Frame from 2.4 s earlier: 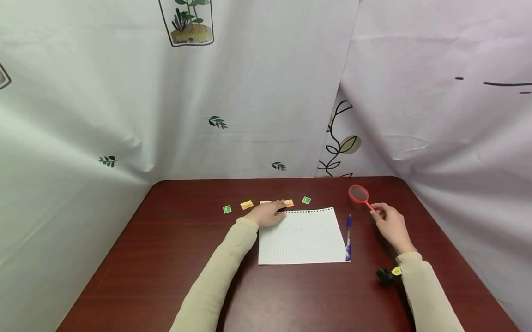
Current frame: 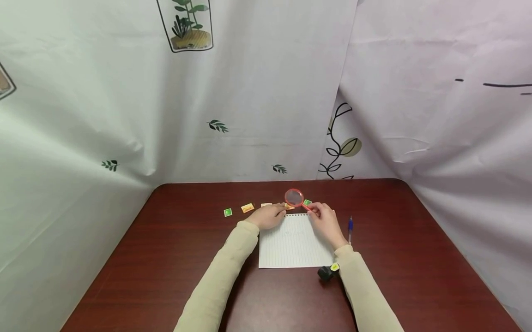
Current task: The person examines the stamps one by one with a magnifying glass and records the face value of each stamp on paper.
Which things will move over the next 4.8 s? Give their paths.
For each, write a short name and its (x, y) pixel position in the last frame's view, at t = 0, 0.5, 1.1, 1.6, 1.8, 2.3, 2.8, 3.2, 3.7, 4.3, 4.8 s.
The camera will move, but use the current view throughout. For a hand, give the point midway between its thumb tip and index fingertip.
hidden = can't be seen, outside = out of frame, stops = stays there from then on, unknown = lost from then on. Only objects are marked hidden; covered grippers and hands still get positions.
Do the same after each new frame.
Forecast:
red magnifying glass: (298, 200) (296, 203) (295, 204) (295, 204) (295, 203) (295, 201) (302, 203) (325, 204) (355, 207) (378, 216) (378, 217)
left hand: (283, 212) (283, 212) (283, 213) (282, 213) (283, 213) (284, 213) (281, 215) (279, 216) (275, 220) (272, 231) (270, 235)
right hand: (305, 211) (305, 213) (304, 213) (304, 213) (305, 213) (305, 211) (313, 212) (337, 213) (369, 217) (393, 227) (392, 230)

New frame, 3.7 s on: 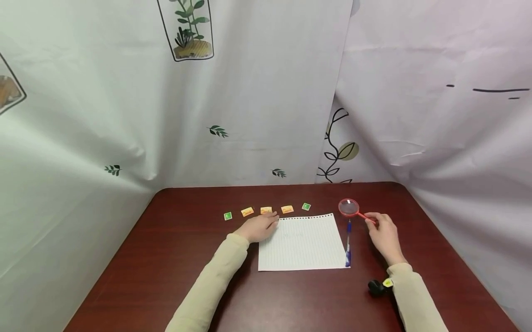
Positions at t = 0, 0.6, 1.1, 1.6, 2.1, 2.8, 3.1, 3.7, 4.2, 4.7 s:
red magnifying glass: (352, 209) (375, 218) stops
blue ballpoint pen: (348, 243) (348, 243) (348, 243) (348, 243) (348, 243) (348, 243) (348, 243) (344, 243) (331, 238) (324, 233)
left hand: (275, 223) (272, 233) (269, 238) stops
right hand: (366, 219) (390, 229) (389, 232) (387, 234) (383, 229) (356, 229) (350, 229) (347, 228) stops

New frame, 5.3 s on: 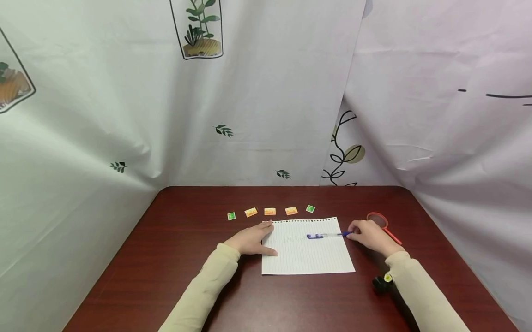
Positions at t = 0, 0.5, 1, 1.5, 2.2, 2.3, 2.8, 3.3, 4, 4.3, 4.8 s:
blue ballpoint pen: (329, 235) (329, 227) (330, 216) (337, 205) (358, 208) (362, 210) (364, 214) (356, 215) (336, 216) (332, 218) (330, 219)
right hand: (347, 238) (347, 237) (346, 232) (346, 226) (350, 226) (349, 227) (346, 226) (337, 226) (317, 228) (314, 231) (314, 234)

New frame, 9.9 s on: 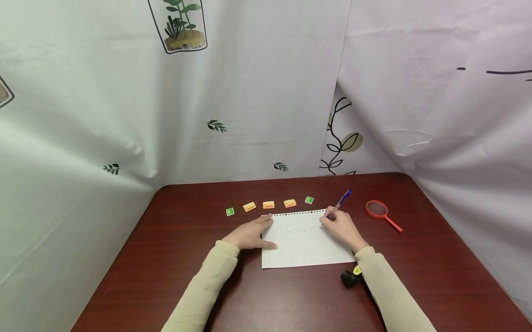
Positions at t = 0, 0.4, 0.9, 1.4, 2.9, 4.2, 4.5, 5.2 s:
blue ballpoint pen: (336, 207) (337, 207) (337, 208) (341, 207) (350, 241) (348, 243) (350, 242) (352, 240)
right hand: (322, 222) (323, 221) (322, 222) (322, 217) (348, 225) (349, 228) (352, 224) (385, 221)

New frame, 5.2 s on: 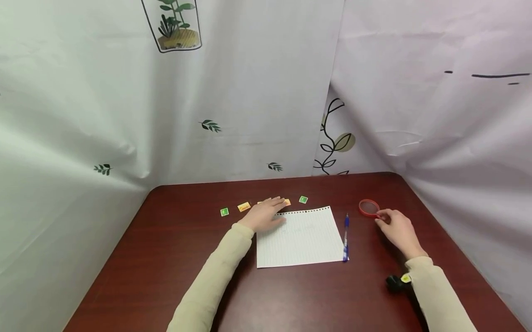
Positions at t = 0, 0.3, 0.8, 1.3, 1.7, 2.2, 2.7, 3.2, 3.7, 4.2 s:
red magnifying glass: (372, 210) (372, 210) (373, 211) (373, 212) (371, 212) (358, 197) (331, 188) (311, 195) (308, 201) (307, 203)
left hand: (283, 213) (285, 209) (290, 207) stops
right hand: (377, 220) (381, 221) (382, 223) (381, 225) (379, 224) (366, 208) (338, 200) (318, 206) (315, 211) (315, 213)

